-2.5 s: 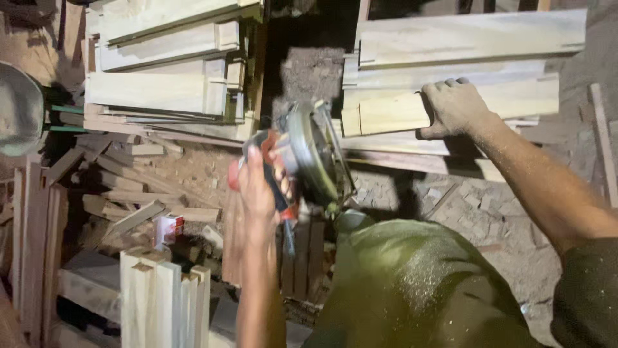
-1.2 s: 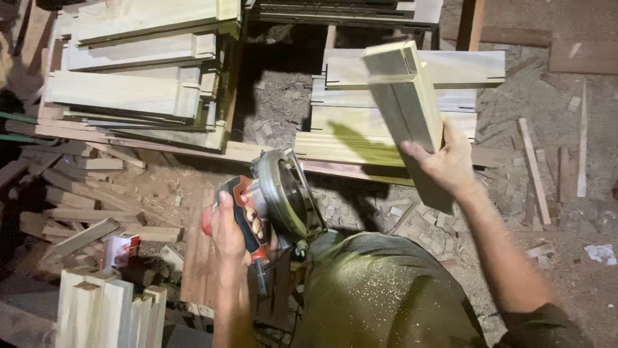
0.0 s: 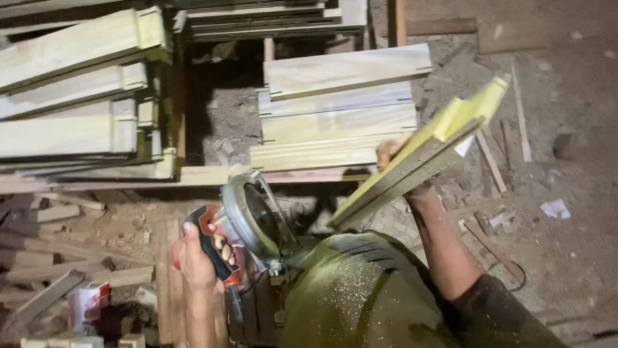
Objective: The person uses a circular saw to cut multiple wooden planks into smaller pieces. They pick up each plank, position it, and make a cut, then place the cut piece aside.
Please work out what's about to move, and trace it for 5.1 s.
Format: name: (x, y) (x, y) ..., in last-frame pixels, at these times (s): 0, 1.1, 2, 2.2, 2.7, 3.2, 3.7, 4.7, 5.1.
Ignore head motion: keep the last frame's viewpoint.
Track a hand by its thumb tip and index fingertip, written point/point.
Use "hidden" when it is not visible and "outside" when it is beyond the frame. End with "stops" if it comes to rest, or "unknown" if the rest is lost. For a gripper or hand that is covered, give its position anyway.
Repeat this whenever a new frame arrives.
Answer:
red and grey circular saw: (241, 230) (243, 235) (247, 236) (245, 233) (246, 231) (251, 224) (265, 201) (265, 186) (265, 185)
pale yellow notched wooden plank: (420, 155) (397, 167) (446, 140) (423, 123) (356, 116) (369, 117) (365, 112) (370, 116) (371, 116)
left hand: (184, 226)/(213, 229) (192, 230)/(219, 233) (192, 228)/(218, 234) (195, 228)/(221, 231) (197, 230)/(222, 233) (205, 222)/(230, 214) (227, 190)/(248, 177) (229, 173)/(249, 186) (227, 172)/(245, 185)
right hand: (427, 173)/(393, 154) (407, 191)/(409, 146) (505, 122)/(457, 118) (484, 115)/(447, 104) (380, 123)/(379, 139) (317, 155)/(317, 114) (308, 159)/(307, 121) stops

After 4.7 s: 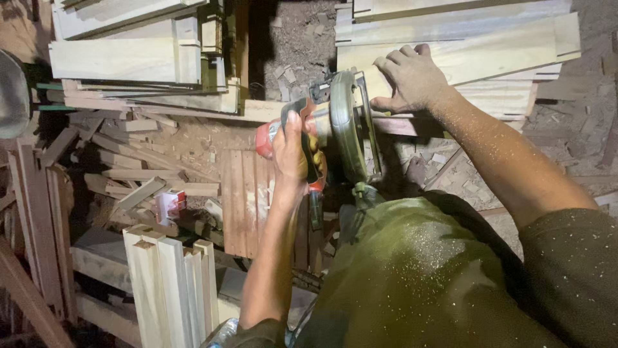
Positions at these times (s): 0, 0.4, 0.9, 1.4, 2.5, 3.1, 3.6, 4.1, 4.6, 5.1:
red and grey circular saw: (328, 133) (328, 132) (328, 130) (328, 123) (327, 107) (326, 100) (324, 91) (305, 92) (272, 146) (278, 151)
pale yellow notched wooden plank: (462, 60) (462, 60) (463, 60) (463, 60) (467, 62) (468, 64) (469, 69) (464, 69) (462, 70) (455, 80)
left hand: (290, 114)/(309, 131) (288, 112)/(304, 130) (288, 109)/(306, 120) (287, 103)/(303, 117) (287, 85)/(310, 87) (286, 73)/(303, 96) (283, 61)/(300, 85) (259, 67)/(283, 91) (217, 129)/(248, 136) (232, 142)/(256, 130)
right hand: (373, 105)/(381, 61) (373, 106)/(382, 62) (374, 107)/(381, 63) (376, 107)/(381, 65) (377, 110)/(381, 67) (378, 112)/(382, 70) (381, 115)/(382, 72) (380, 110)/(383, 71) (368, 112)/(369, 94) (409, 119)/(397, 86)

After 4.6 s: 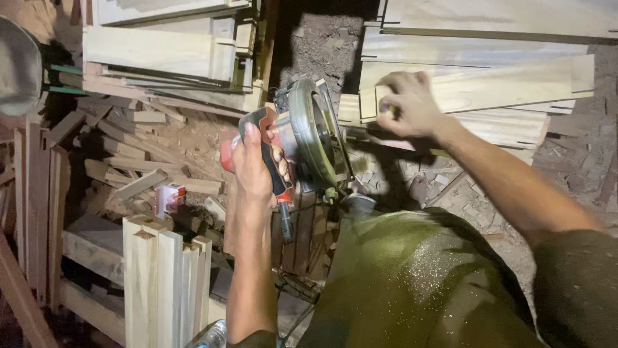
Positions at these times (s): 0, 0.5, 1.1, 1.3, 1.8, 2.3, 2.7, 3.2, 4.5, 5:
red and grey circular saw: (295, 143) (300, 148) (333, 142) (338, 140) (340, 136) (338, 133) (338, 130) (337, 126) (339, 107) (328, 92)
pale yellow notched wooden plank: (475, 89) (466, 99) (467, 74) (469, 76) (469, 77) (470, 77) (472, 79) (473, 84) (476, 87) (471, 89)
left hand: (246, 121)/(273, 132) (258, 136)/(280, 127) (294, 121)/(315, 135) (302, 123)/(320, 138) (305, 117)/(318, 137) (303, 115)/(318, 127) (303, 108)/(318, 122) (302, 101)/(322, 110) (301, 81)/(317, 102) (289, 62)/(309, 86)
right hand: (383, 121)/(385, 105) (421, 132)/(412, 100) (379, 116)/(386, 72) (379, 115)/(386, 72) (380, 116)/(386, 76) (382, 117)/(386, 77) (383, 119)/(386, 80) (383, 122)/(386, 83) stops

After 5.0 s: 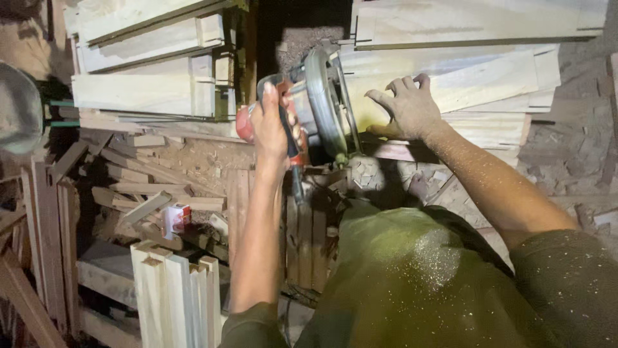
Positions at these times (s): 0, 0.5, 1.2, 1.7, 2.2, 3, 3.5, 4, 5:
red and grey circular saw: (306, 108) (296, 187) (277, 203) (274, 196) (277, 194) (279, 188) (273, 182) (275, 181) (289, 179)
pale yellow notched wooden plank: (452, 89) (431, 112) (410, 106) (418, 100) (415, 98) (415, 90) (342, 86) (290, 64) (159, 9)
whitish slotted wooden plank: (478, 21) (478, 21) (478, 21) (478, 21) (478, 21) (478, 21) (478, 21) (478, 21) (443, 55)
left hand: (264, 84)/(287, 103) (260, 170)/(278, 182) (241, 185)/(256, 185) (240, 181)/(258, 185) (260, 184)/(266, 182) (269, 187)/(265, 177) (265, 182)/(266, 185) (267, 179)/(261, 171) (270, 178)/(268, 171)
right hand: (371, 132)/(370, 92) (384, 131)/(385, 92) (390, 126)/(395, 83) (383, 126)/(391, 79) (384, 128)/(390, 79) (404, 119)/(402, 69) (416, 112)/(422, 53) unknown

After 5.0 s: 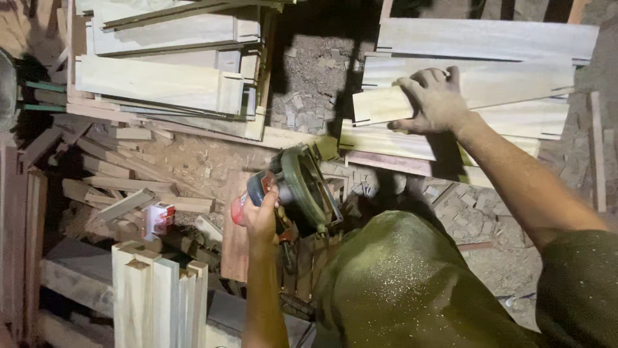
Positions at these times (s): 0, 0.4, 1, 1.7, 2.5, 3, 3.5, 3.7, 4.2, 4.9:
red and grey circular saw: (293, 193) (316, 176) (352, 160) (352, 155) (351, 151) (350, 145) (351, 140) (351, 138) (350, 131) (346, 110)
whitish slotted wooden plank: (464, 92) (472, 92) (481, 101) (479, 102) (476, 105) stops
left hand: (274, 190)/(272, 182) (298, 169)/(299, 158) (329, 148)/(334, 149) (317, 140)/(333, 158) (318, 135)/(331, 153) (317, 128)/(329, 151) (317, 121)/(329, 144) (317, 118)/(331, 138) (316, 108)/(333, 125) (313, 78)/(330, 106)
right hand: (394, 132)/(400, 83) (384, 129)/(392, 84) (384, 131)/(390, 88) (386, 131)/(391, 90) (386, 133)/(391, 93) (387, 134)/(390, 95) (387, 136)/(391, 97) (388, 136)/(391, 98) stops

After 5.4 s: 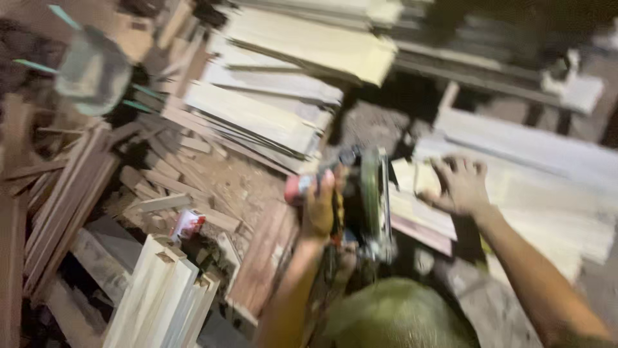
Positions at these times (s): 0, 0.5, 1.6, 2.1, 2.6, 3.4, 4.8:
red and grey circular saw: (351, 193) (324, 209) (364, 201) (375, 198) (377, 194) (376, 191) (379, 177)
whitish slotted wooden plank: (502, 189) (482, 189) (494, 172) (498, 175) stops
left hand: (327, 173)/(338, 188) (296, 184)/(309, 196) (336, 184)/(352, 181) (350, 180)/(365, 181) (353, 177)/(364, 187) (355, 172)/(362, 188) (357, 154)/(365, 172)
right hand: (423, 197)/(432, 160) (447, 201)/(449, 166) (414, 186)/(426, 152) (410, 188)/(422, 156) (412, 188)/(424, 157) (412, 192)/(424, 160) (415, 194)/(424, 160)

